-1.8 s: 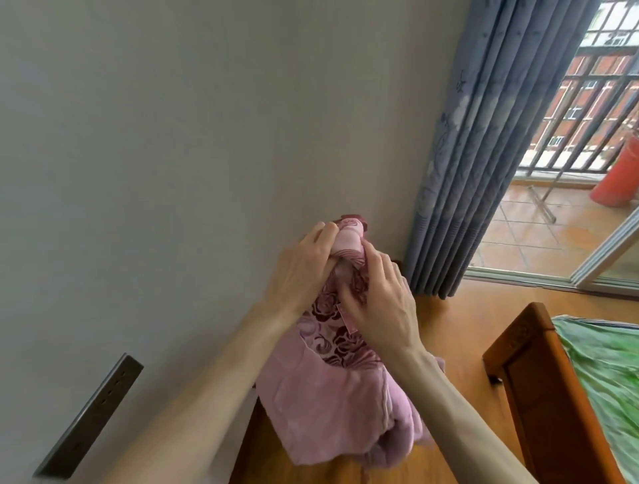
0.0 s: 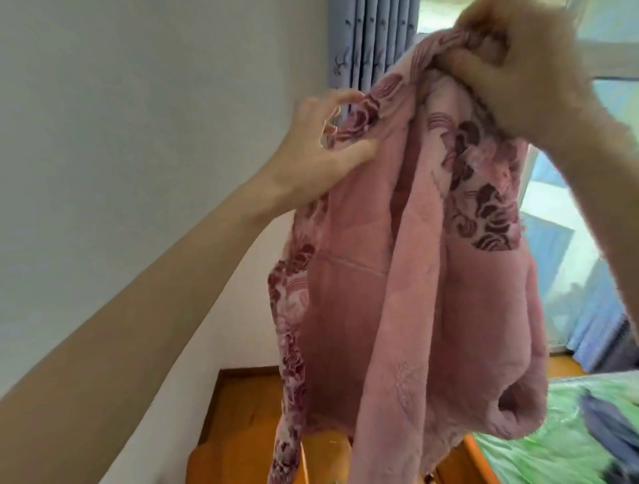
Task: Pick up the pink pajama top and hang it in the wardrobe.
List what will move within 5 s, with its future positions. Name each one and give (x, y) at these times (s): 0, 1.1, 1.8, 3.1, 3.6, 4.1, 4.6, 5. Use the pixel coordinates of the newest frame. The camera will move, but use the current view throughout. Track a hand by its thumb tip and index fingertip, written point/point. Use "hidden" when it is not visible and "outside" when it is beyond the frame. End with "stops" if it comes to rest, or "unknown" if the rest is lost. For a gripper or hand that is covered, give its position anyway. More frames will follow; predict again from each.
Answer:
pink floral pajama top: (409, 269) (427, 347) (454, 389) hidden hidden hidden hidden hidden
left hand: (373, 148)/(368, 110) (394, 218)/(394, 219) (434, 278)/(402, 278) unknown
right hand: (449, 42)/(451, 31) (481, 288)/(480, 303) (550, 323)/(600, 320) unknown

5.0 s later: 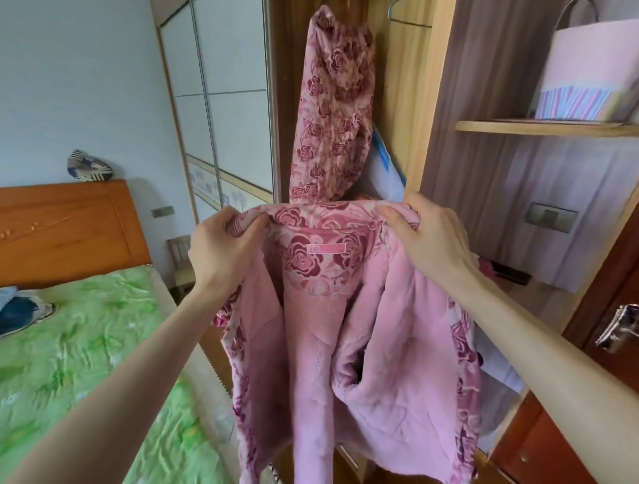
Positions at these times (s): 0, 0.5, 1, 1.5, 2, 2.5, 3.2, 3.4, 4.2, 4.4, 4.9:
pink floral pajama top: (349, 339) (352, 267) (333, 227) (313, 179) (327, 155) (337, 136) (332, 135) (334, 128) (332, 126) (331, 128) (327, 143)
blue wire hanger: (407, 15) (407, 15) (407, 15) (407, 15) (407, 15) (407, 15) (407, 15) (407, 15) (400, 2) (382, 27) (344, 89)
left hand: (262, 214)/(243, 239) (275, 183)/(259, 203) (269, 155)/(261, 168) (273, 124)/(268, 131) (302, 100)/(291, 109) (317, 80)/(309, 94) (328, 70)/(329, 78) (332, 70)/(330, 78) (340, 71)/(327, 84) (336, 73)/(332, 84) (330, 76)/(332, 83)
right hand: (385, 209)/(413, 226) (368, 175)/(382, 190) (348, 151)/(360, 162) (340, 121)/(355, 139) (362, 86)/(379, 101) (374, 72)/(392, 88) (394, 33)/(402, 42) outside/(414, 13) (407, 1)/(407, 7) (387, 42)/(386, 47) (357, 91)/(358, 104)

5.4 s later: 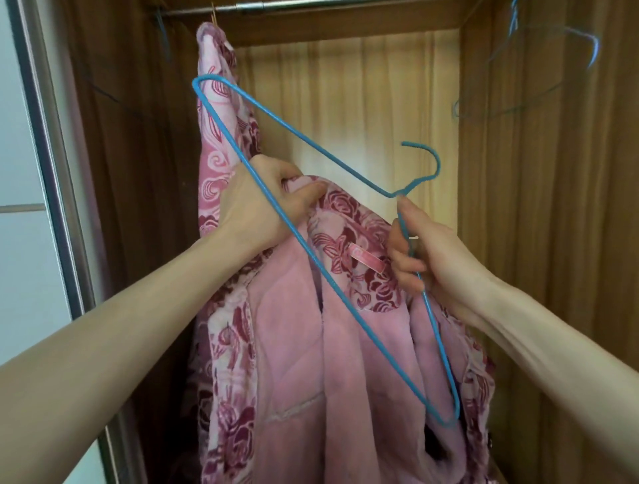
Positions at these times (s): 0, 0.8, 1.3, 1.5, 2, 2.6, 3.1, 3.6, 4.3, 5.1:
pink floral pajama top: (339, 349) (330, 356) (319, 351) (318, 348) (381, 380) (385, 395) (371, 385) (391, 385) (388, 369) (424, 351)
blue wire hanger: (354, 234) (414, 245) (440, 264) (442, 254) (404, 296) (418, 255) (423, 181) (372, 217) (337, 244) (387, 213)
left hand: (324, 178)/(285, 199) (311, 195)/(279, 213) (297, 192)/(273, 209) (302, 192)/(277, 208) (367, 210)/(338, 243) (385, 224)/(342, 250) (352, 171)/(312, 217) (320, 199)/(281, 239) (302, 233)/(269, 251) (364, 204)/(329, 223)
right hand: (393, 193)/(409, 249) (420, 193)/(416, 215) (424, 209)/(428, 232) (425, 194)/(430, 218) (374, 233)/(395, 264) (462, 249)/(472, 230) (401, 343)/(391, 300) (454, 285)/(458, 276) (478, 222)/(448, 196) (421, 203)/(419, 209)

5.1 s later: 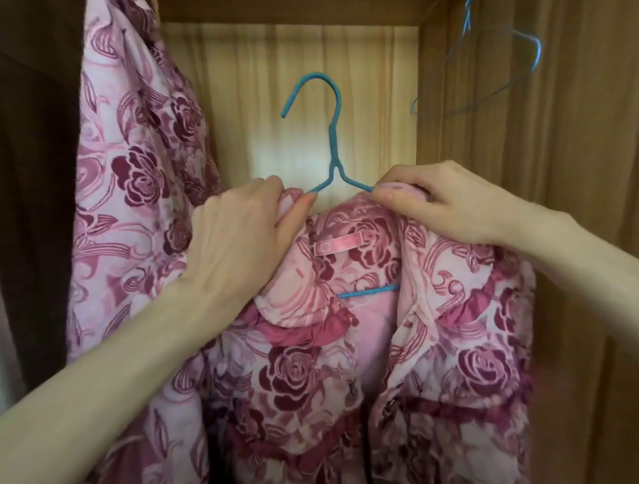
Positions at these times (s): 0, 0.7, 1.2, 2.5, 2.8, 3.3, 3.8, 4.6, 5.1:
pink floral pajama top: (374, 349) (475, 337) (531, 338) (398, 172) (375, 154) (350, 178) (364, 208) (392, 226) (392, 226)
blue wire hanger: (339, 205) (442, 171) (513, 172) (355, 2) outside (318, 23) (320, 24) hidden hidden
left hand: (314, 195)/(276, 214) (406, 166)/(370, 171) (460, 189)/(450, 195) (368, 38)/(344, 27) (348, 34)/(321, 22) (328, 81)/(304, 64) (363, 92)/(344, 61) (521, 348)/(488, 288) outside
right hand: (373, 194)/(372, 202) (509, 189)/(491, 188) (580, 186)/(636, 191) outside outside (331, 32)/(347, 24) (350, 38)/(371, 10) (624, 361)/outside outside

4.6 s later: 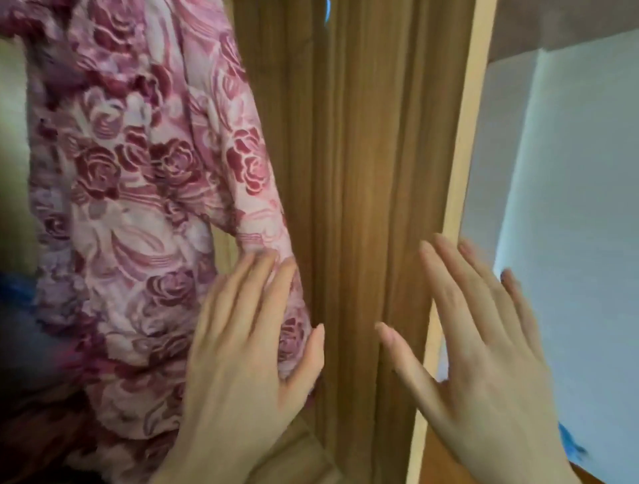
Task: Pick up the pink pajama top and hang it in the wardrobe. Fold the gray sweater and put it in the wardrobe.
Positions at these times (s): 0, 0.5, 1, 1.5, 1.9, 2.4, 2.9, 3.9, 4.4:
left hand: (313, 325)/(286, 265) (540, 429)/(510, 368) outside outside outside outside unknown
right hand: (385, 321)/(425, 249) (603, 454)/outside outside outside outside outside unknown

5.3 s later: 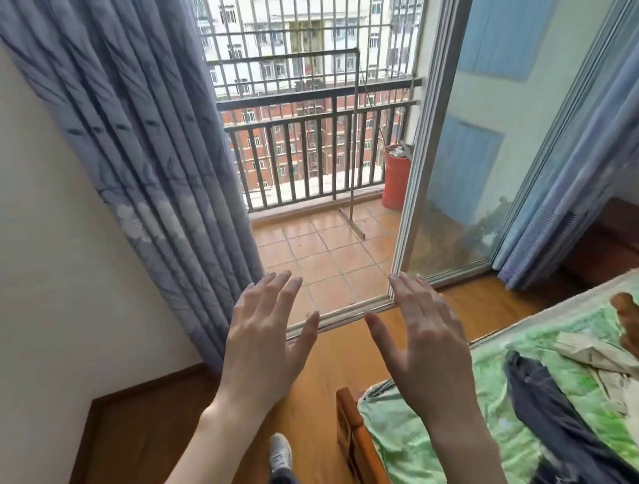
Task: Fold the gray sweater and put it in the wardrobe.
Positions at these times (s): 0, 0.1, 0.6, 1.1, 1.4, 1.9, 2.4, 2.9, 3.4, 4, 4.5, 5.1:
dark gray sweater: (564, 429) (564, 429) (564, 429) (564, 429) (564, 429) (564, 429) (564, 429) (564, 429) (564, 429) (564, 429) outside (606, 459)
left hand: (314, 311)/(298, 278) (307, 284)/(294, 257) (290, 187)/(287, 172) (353, 171)/(355, 158) (408, 159)/(413, 149) (495, 182)/(505, 176) (601, 201)/(620, 199) outside outside outside outside outside
right hand: (370, 313)/(392, 279) (357, 283)/(378, 258) (321, 179)/(342, 167) (378, 173)/(398, 163) (434, 168)/(456, 165) (516, 198)/(544, 204) (616, 214)/outside (629, 290)/outside outside outside outside outside

